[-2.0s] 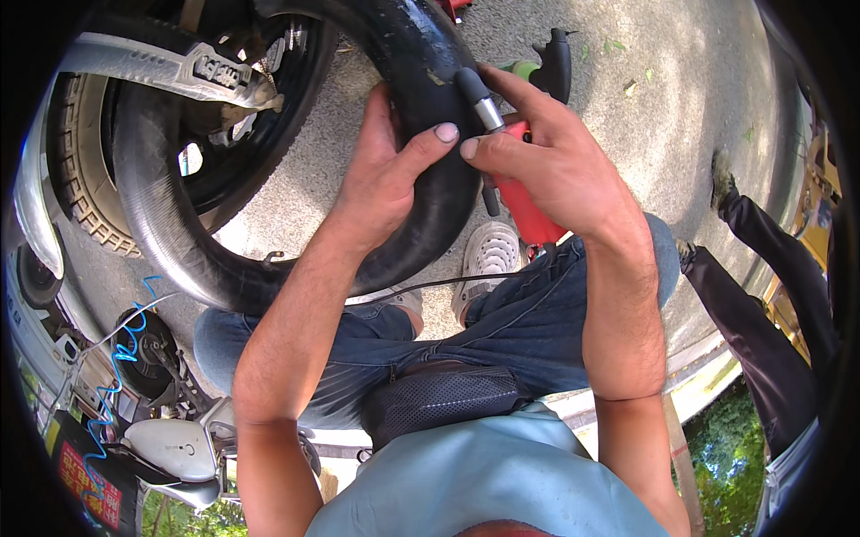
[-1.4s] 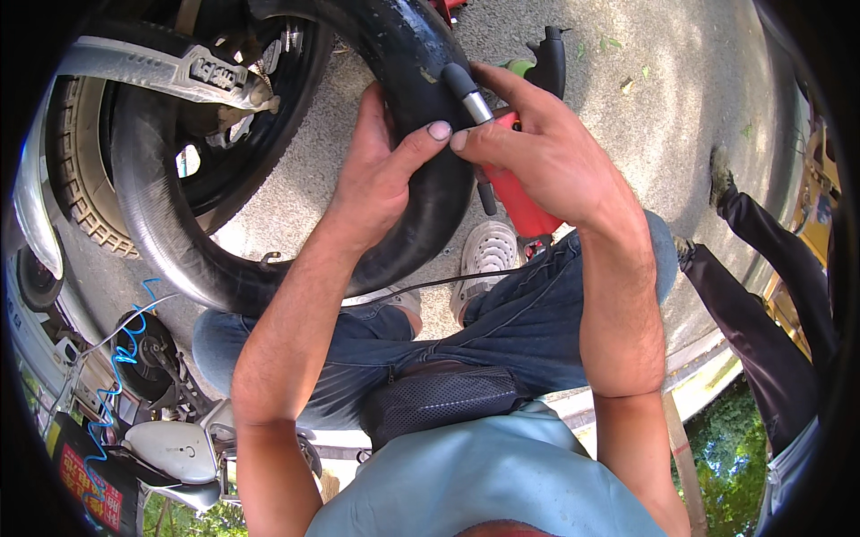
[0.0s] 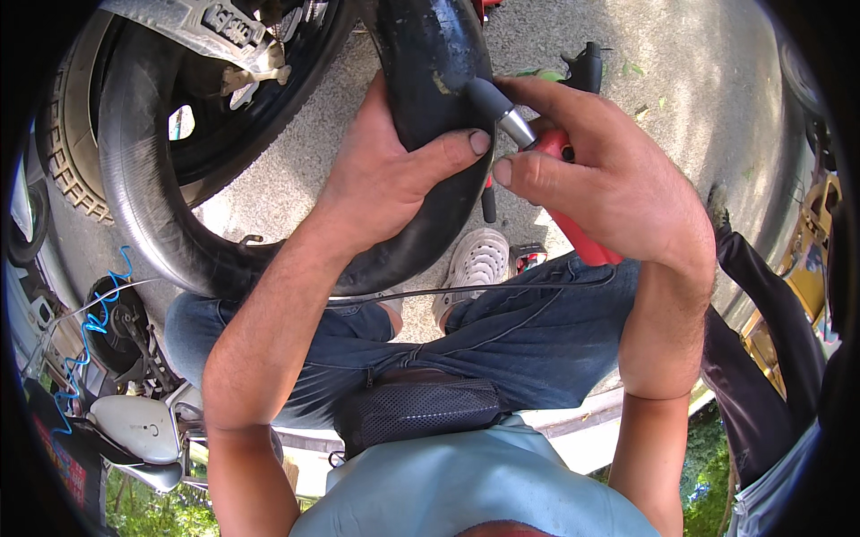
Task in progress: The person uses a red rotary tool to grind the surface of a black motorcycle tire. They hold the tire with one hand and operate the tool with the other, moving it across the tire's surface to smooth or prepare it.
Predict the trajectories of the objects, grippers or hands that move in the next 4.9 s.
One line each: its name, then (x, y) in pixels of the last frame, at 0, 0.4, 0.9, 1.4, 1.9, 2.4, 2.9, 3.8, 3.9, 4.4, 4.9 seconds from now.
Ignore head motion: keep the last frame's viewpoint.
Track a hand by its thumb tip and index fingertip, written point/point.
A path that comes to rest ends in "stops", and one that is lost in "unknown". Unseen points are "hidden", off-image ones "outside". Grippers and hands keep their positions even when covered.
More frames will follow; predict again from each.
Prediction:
red rotary tool: (558, 188) (559, 187) (556, 182) (548, 185) (570, 172) (536, 182) (540, 181) (555, 177) (553, 177) (563, 175) (551, 171)
black rubber inner tube: (441, 195) (441, 196) (442, 197) (446, 200) (448, 200) (445, 206) (450, 210) stops
left hand: (479, 141)/(454, 76) (485, 138)/(450, 81) (485, 139)/(446, 76) (487, 149)/(439, 80) (492, 150)/(434, 72) (492, 148)/(430, 70) (494, 149)/(432, 70) (492, 148)/(427, 72) (492, 149)/(427, 72) (501, 151)/(435, 77) (504, 154)/(439, 73)
right hand: (506, 178)/(497, 105) (503, 176)/(492, 107) (496, 172)/(489, 109) (499, 187)/(496, 109) (511, 156)/(509, 80) (482, 169)/(508, 79) (491, 169)/(503, 84) (499, 168)/(504, 94) (497, 166)/(504, 94) (510, 167)/(514, 94) (501, 169)/(506, 84)

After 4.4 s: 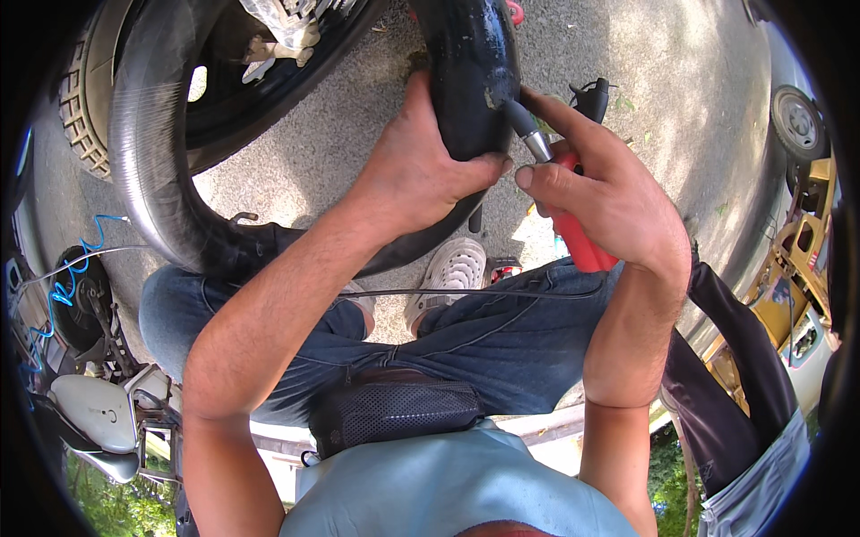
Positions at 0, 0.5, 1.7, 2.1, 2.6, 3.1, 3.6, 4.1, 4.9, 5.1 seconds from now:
red rotary tool: (566, 192) (556, 187) (563, 141) (555, 140) (577, 139) (553, 126) stops
black rubber inner tube: (456, 212) (456, 213) (437, 233) (440, 232) (438, 233) (441, 192) stops
left hand: (511, 163)/(456, 85) (515, 166)/(461, 82) (489, 189)/(464, 91) (482, 187)/(457, 95) (493, 189)/(462, 84) (459, 91)/(450, 63) (428, 103)/(436, 67) (434, 105)/(436, 60) stops
right hand: (523, 178)/(528, 113) (515, 179)/(524, 103) (538, 152)/(492, 26) (540, 155)/(492, 31) (547, 150)/(536, 20) (492, 118)/(554, 19) (457, 121)/(553, 4) (459, 123)/outside (466, 129)/outside (455, 124)/outside

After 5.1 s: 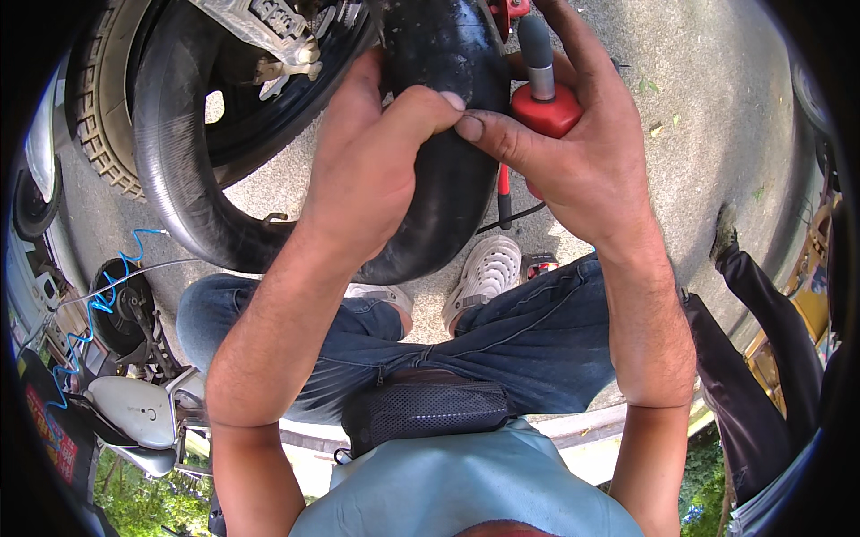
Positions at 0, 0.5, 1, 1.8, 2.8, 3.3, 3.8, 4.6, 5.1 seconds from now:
left hand: (432, 112)/(435, 56) (427, 111)/(429, 59) (422, 114)/(427, 55) (424, 118)/(429, 55) (433, 112)/(439, 61) (432, 106)/(443, 53) (434, 114)/(443, 51) (433, 113)/(435, 51) (462, 136)/(455, 72)
right hand: (447, 123)/outside (456, 130)/outside (452, 124)/outside (456, 125)/outside (458, 135)/outside (443, 141)/outside (455, 147)/outside (464, 145)/outside (485, 129)/outside

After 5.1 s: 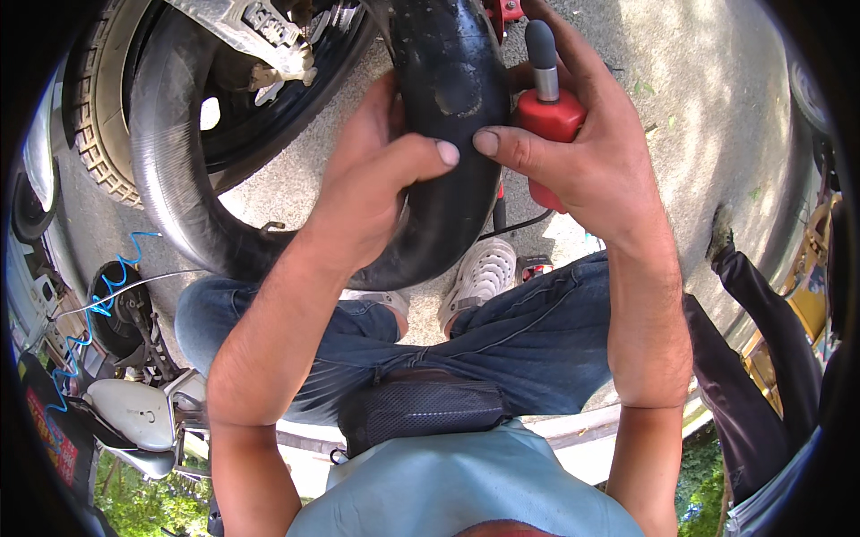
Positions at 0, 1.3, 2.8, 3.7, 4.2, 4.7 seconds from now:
red rotary tool: (548, 124) (552, 209) (547, 202) (555, 197) (560, 196) (554, 191)
black rubber inner tube: (443, 204) (455, 224) (459, 218) (467, 216) stops
left hand: (450, 144)/(445, 80) (497, 156)/(449, 95) stops
right hand: (472, 139)/outside (505, 175)/(514, 83) (503, 172)/(516, 66) (506, 166)/(519, 68) (513, 167)/(523, 64) (509, 169)/(517, 58)

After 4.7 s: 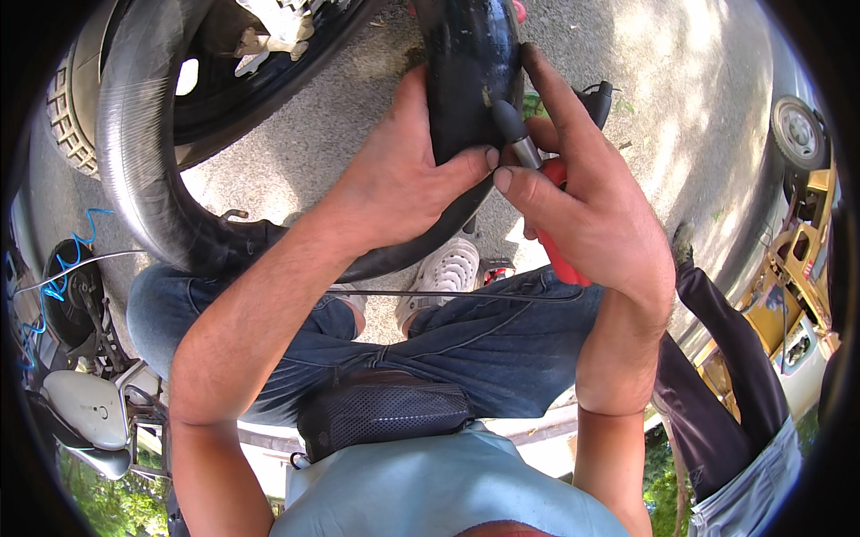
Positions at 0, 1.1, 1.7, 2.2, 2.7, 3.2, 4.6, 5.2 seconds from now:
red rotary tool: (548, 199) (555, 120) (568, 150) (543, 175) (545, 177) (543, 173) stops
right hand: (506, 172)/(528, 61) (521, 105)/(579, 7) (519, 149)/(562, 19) (520, 182)/(527, 50) (518, 181)/(524, 51) (512, 176)/(523, 46) (514, 174)/(523, 38) (519, 184)/(518, 42)

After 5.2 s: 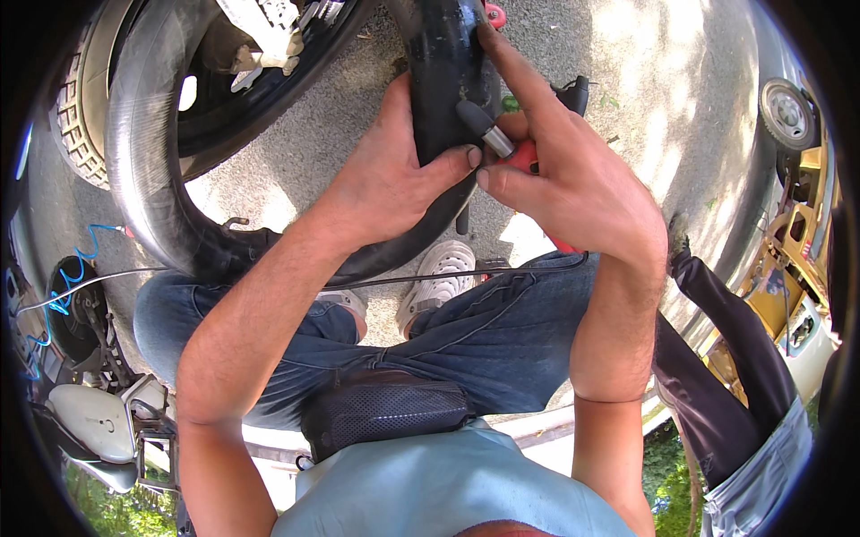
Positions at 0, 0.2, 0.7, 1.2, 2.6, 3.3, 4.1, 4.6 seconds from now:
red rotary tool: (523, 162) (525, 160) (531, 165) (537, 166) (730, 218) (479, 219) (453, 239) (453, 239)
black rubber inner tube: (437, 212) (435, 211) (434, 212) (435, 213) (430, 170) (425, 177) (382, 138) (395, 155)
left hand: (476, 152)/(443, 79) (473, 152)/(442, 79) (477, 153)/(441, 80) (479, 155)/(441, 78) (446, 72)/(442, 76) (459, 75)/(457, 76) outside/(470, 34) (462, 39)/(464, 47)
right hand: (501, 179)/(492, 45) (500, 175)/(492, 43) (502, 181)/(492, 45) (513, 183)/(501, 47) (682, 149)/(675, 32) (472, 200)/(512, 170) (440, 436)/(452, 422) (350, 453)/(359, 442)

